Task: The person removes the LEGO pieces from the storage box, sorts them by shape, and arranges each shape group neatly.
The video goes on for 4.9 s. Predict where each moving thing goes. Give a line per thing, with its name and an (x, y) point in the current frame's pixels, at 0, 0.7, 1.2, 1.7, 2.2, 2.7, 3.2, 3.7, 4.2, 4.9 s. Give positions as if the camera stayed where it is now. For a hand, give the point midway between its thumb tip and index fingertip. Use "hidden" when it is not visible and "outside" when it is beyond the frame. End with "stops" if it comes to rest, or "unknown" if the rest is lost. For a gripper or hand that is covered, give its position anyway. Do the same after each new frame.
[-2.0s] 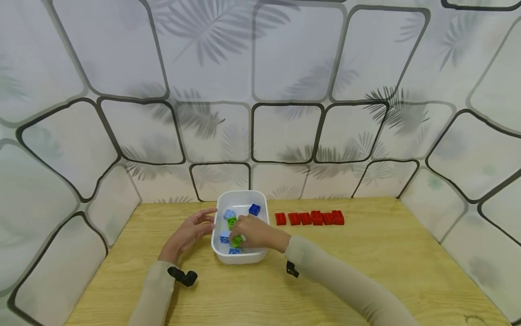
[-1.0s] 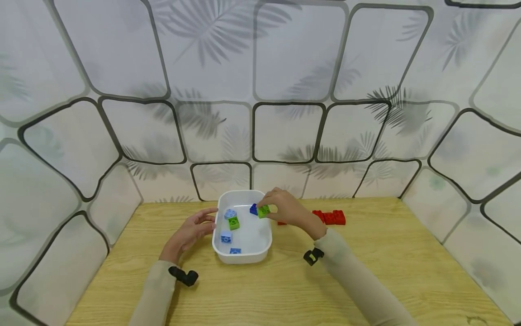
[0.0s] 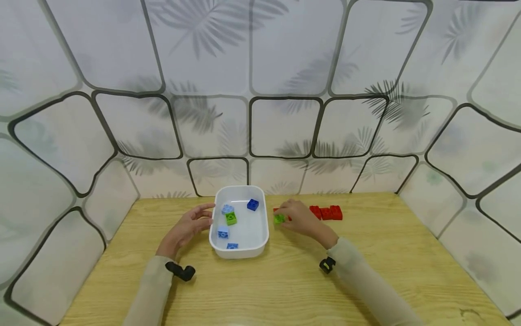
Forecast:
right hand: (277, 219) (277, 225) (277, 226) (277, 225) (272, 216) (250, 218) (234, 226) (225, 228) (222, 230) (223, 235)

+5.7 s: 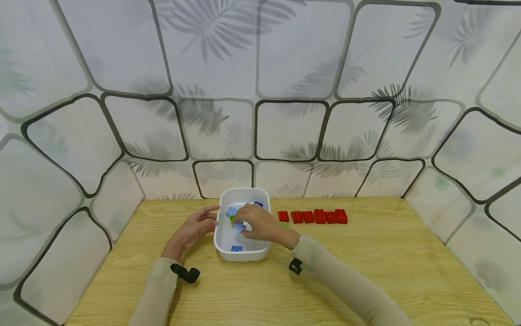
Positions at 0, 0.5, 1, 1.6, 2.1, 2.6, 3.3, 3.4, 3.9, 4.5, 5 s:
light blue square LEGO brick: (240, 226) (264, 212) (293, 215) (300, 225) (300, 227) (298, 227) (294, 227) stops
right hand: (237, 228) (260, 213) (289, 217) (297, 227) (295, 228) (293, 229) (290, 230) (290, 229) (289, 229) (288, 229) (282, 215)

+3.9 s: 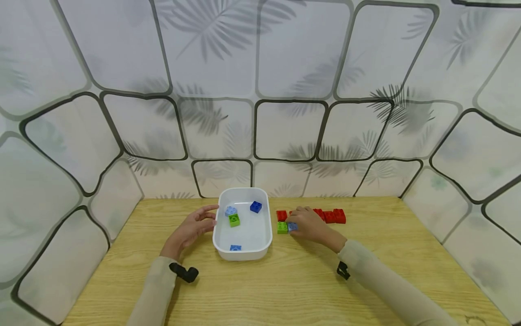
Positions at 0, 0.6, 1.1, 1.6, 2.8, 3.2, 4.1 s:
right hand: (288, 228) (286, 228) (281, 215) (263, 207) (253, 208) stops

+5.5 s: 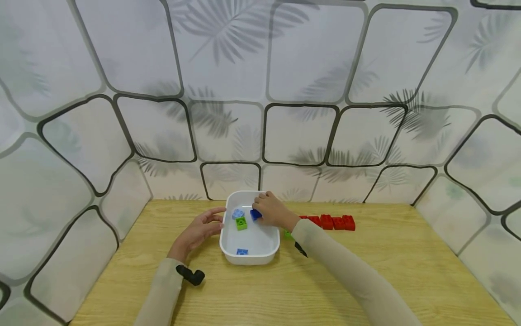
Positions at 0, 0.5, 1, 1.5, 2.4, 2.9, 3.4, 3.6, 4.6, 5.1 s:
dark blue square LEGO brick: (256, 214) (256, 207) (263, 205) (279, 208) (309, 220) (313, 228) (312, 232) stops
right hand: (256, 215) (256, 208) (263, 205) (278, 209) (308, 221) (312, 229) (311, 232) stops

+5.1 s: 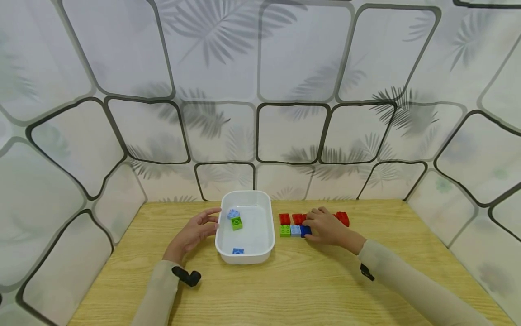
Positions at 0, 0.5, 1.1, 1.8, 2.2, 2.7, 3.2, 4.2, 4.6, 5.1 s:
light blue square LEGO brick: (234, 214) (234, 214) (234, 214) (234, 214) (234, 214) (234, 214) (234, 216) (243, 219) stops
right hand: (304, 231) (297, 224) (266, 211) (246, 210) (240, 213) (237, 214) (234, 214) (244, 223) stops

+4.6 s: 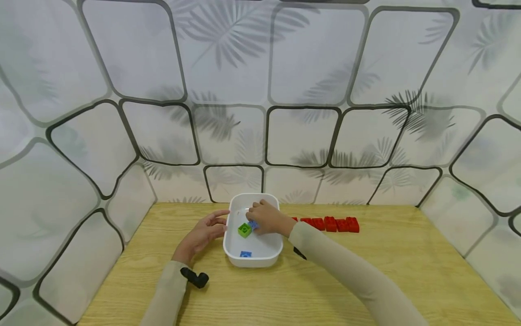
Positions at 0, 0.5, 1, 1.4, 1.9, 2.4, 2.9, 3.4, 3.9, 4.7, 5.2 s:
light blue square LEGO brick: (253, 225) (254, 223) (265, 215) (285, 213) (311, 218) (326, 225) (328, 232) stops
right hand: (253, 227) (253, 224) (264, 216) (283, 214) (309, 219) (323, 225) (325, 233) (324, 234) stops

